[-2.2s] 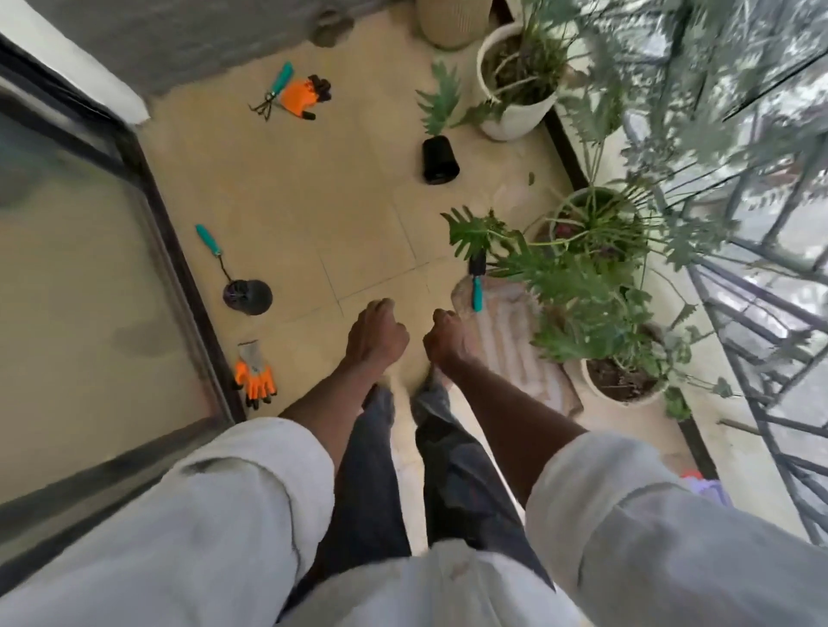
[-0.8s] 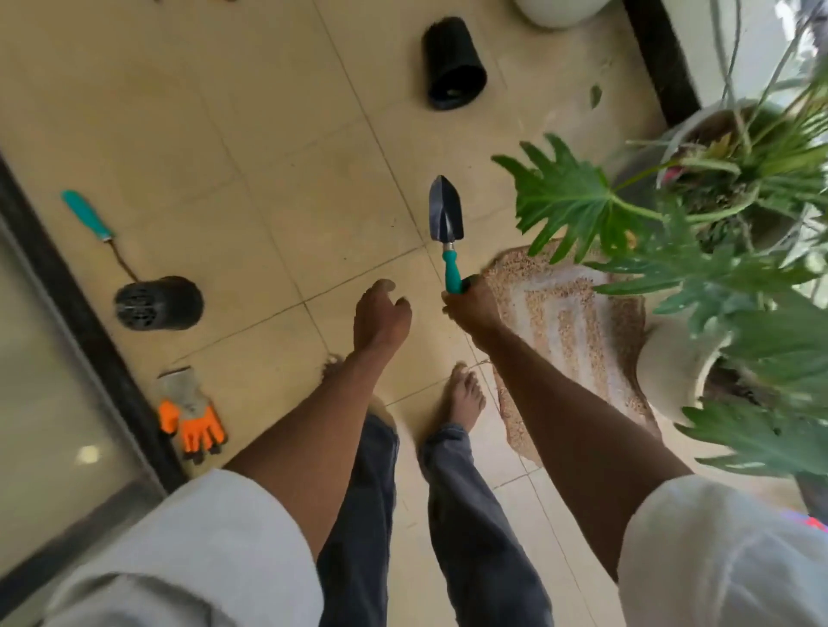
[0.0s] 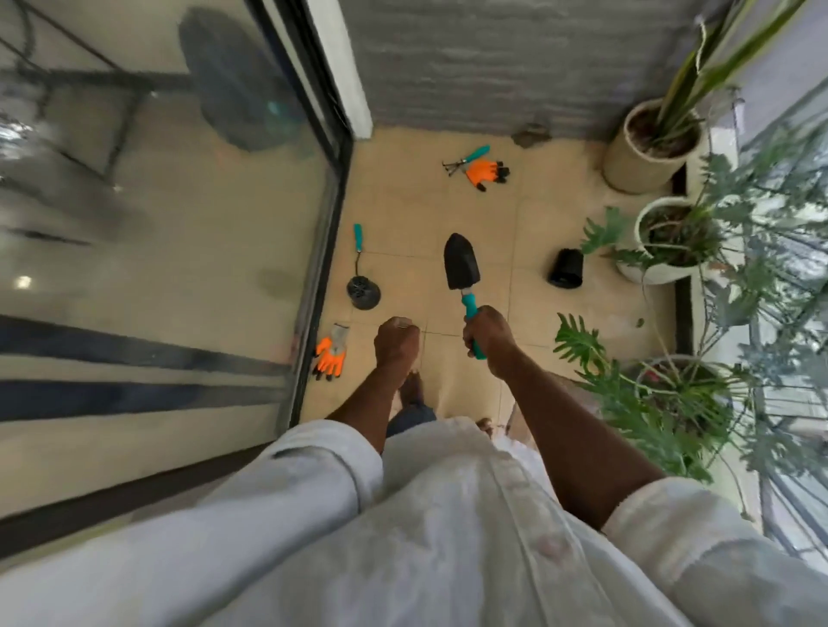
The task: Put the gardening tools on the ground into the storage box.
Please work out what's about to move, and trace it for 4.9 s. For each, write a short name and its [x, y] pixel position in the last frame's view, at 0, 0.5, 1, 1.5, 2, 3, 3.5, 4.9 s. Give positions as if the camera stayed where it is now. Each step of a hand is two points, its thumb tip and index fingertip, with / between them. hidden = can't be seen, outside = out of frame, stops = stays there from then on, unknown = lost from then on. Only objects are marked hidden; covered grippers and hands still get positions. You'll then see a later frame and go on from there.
black trowel with teal handle: [466, 287] [441, 267] [408, 220] [480, 352] outside outside outside outside
left hand: [413, 332]/[417, 330] [369, 308]/[376, 311] [346, 251]/[354, 259] [411, 328]/[411, 338] [451, 594]/[453, 580] outside outside outside
right hand: [467, 326]/[468, 322] [444, 273]/[441, 299] [413, 239]/[401, 254] [473, 359]/[451, 380] outside outside outside outside

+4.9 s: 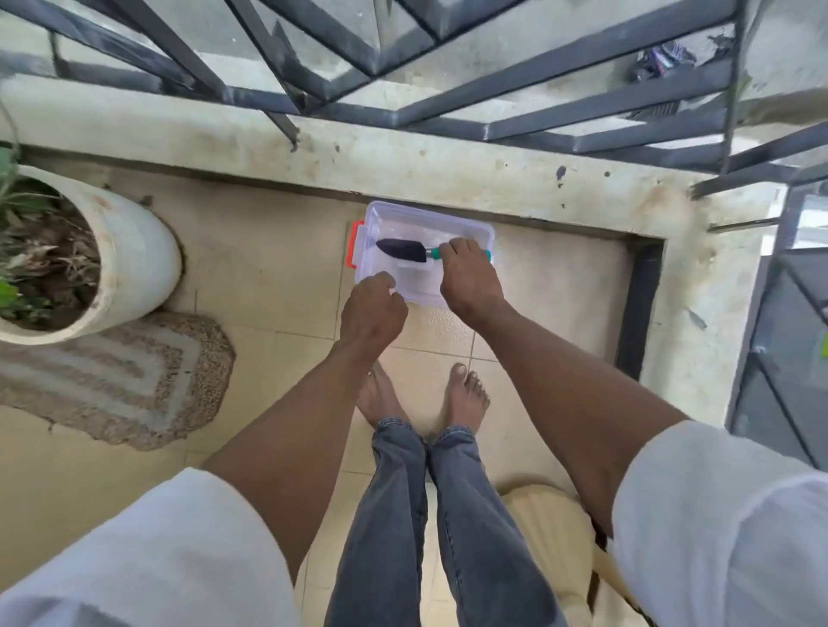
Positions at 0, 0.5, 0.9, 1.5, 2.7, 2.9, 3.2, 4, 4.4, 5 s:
left hand: [390, 293]/[390, 281] [362, 368]/[362, 327] unknown
right hand: [460, 267]/[446, 250] [497, 316]/[465, 283] outside unknown

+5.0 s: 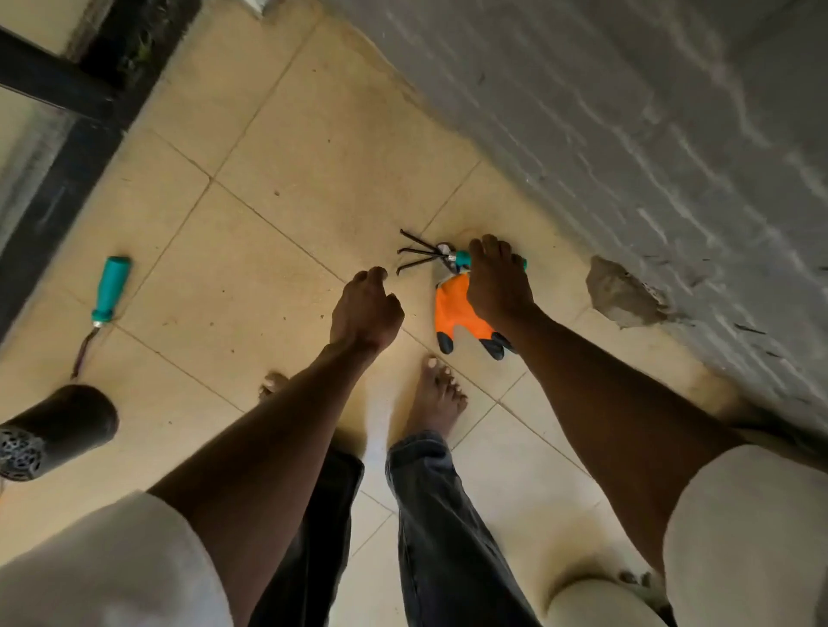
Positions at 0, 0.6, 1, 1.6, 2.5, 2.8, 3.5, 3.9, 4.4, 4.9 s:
three-pronged hand rake with teal handle: [458, 259] [343, 243] [223, 253] [180, 263] hidden hidden hidden hidden outside outside
thin metal weeder with teal handle: [98, 323] [98, 323] [98, 323] [153, 325] hidden hidden hidden hidden outside outside
left hand: [386, 294]/[381, 267] [230, 304]/[227, 287] [83, 296]/[117, 309] [213, 357]/[217, 362] unknown
right hand: [481, 275]/[480, 254] [344, 261]/[352, 239] [211, 270]/[218, 243] [142, 282]/[170, 262] unknown

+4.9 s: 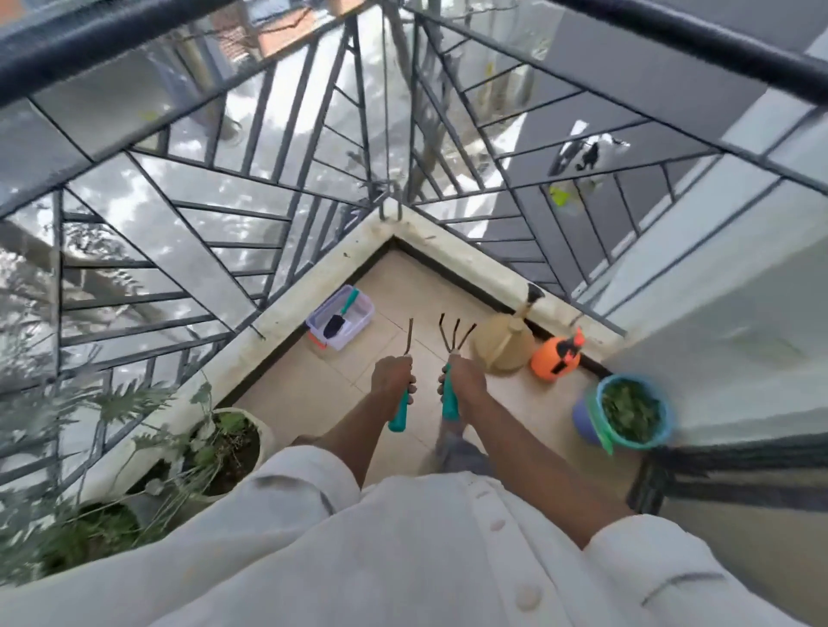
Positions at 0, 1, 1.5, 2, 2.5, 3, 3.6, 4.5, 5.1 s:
three-pronged hand rake with teal handle: [452, 365] [366, 268] [347, 317] [349, 321] [350, 320] [350, 320] [350, 320] hidden hidden
thin metal weeder with teal handle: [405, 370] [329, 271] [326, 296] [333, 307] [332, 311] [332, 311] [332, 311] hidden hidden
left hand: [406, 359]/[408, 367] [334, 262]/[335, 262] [326, 295]/[325, 298] [331, 303]/[333, 304] [332, 296]/[334, 297] [342, 269]/[339, 271] [350, 395]/[341, 399] outside outside
right hand: [452, 351]/[442, 366] [365, 263]/[360, 260] [345, 311]/[342, 314] [350, 316]/[349, 317] [353, 301]/[353, 300] [360, 260]/[355, 263] [355, 362]/[354, 368] outside outside

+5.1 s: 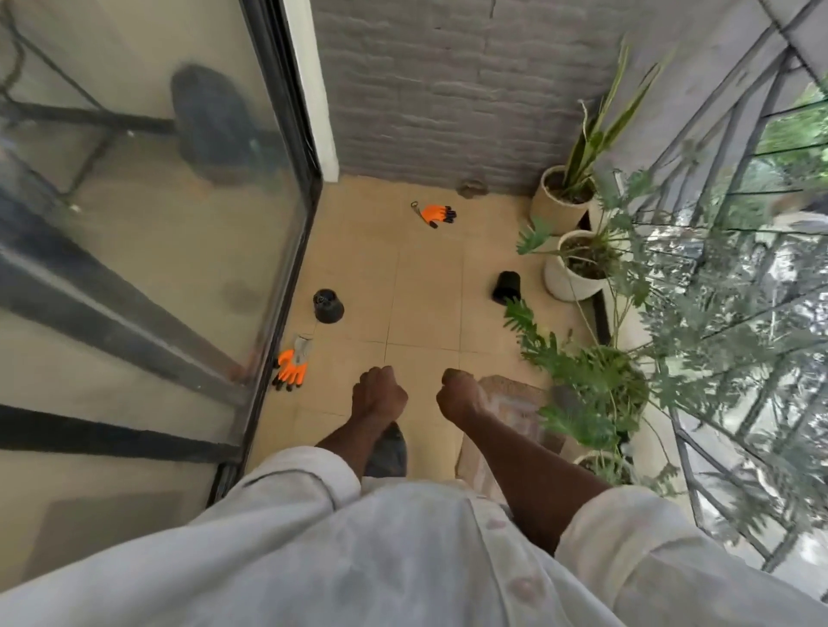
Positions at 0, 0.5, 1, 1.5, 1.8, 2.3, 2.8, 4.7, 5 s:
orange and grey gardening glove: [435, 213] [435, 213] [435, 213] [435, 213] [435, 213] [430, 219] [396, 204] [302, 296] [303, 278]
orange and grey gardening glove: [292, 366] [292, 366] [292, 366] [292, 366] [292, 366] [292, 366] [292, 366] hidden [341, 283]
left hand: [393, 387]/[391, 385] [382, 245]/[381, 246] [388, 170]/[385, 170] [407, 143]/[405, 149] [401, 192]/[398, 193] [404, 215]/[402, 217] [383, 212]/[381, 213] unknown
right hand: [450, 393]/[446, 389] [430, 243]/[428, 245] [436, 158]/[435, 162] [446, 154]/[445, 160] [438, 200]/[439, 203] [430, 211]/[430, 209] [393, 199]/[396, 200] [296, 291]/[294, 301] [285, 273]/[277, 275]

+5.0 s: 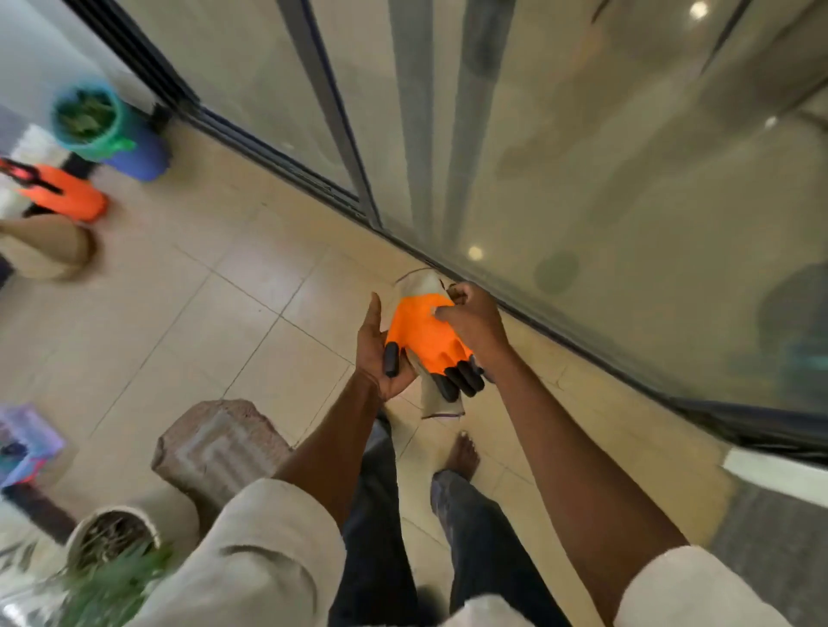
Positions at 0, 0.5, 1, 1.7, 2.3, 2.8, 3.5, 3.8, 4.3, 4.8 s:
orange and grey gardening glove: [427, 334] [300, 389] [21, 318] outside outside outside outside outside outside outside
orange and grey gardening glove: [437, 388] [284, 468] [44, 351] outside outside outside outside outside outside outside
left hand: [385, 294]/[428, 309] [258, 346]/[296, 339] outside outside outside outside outside outside outside outside
right hand: [429, 308]/[441, 298] [290, 357]/[307, 362] outside/[35, 322] outside outside outside outside outside outside outside

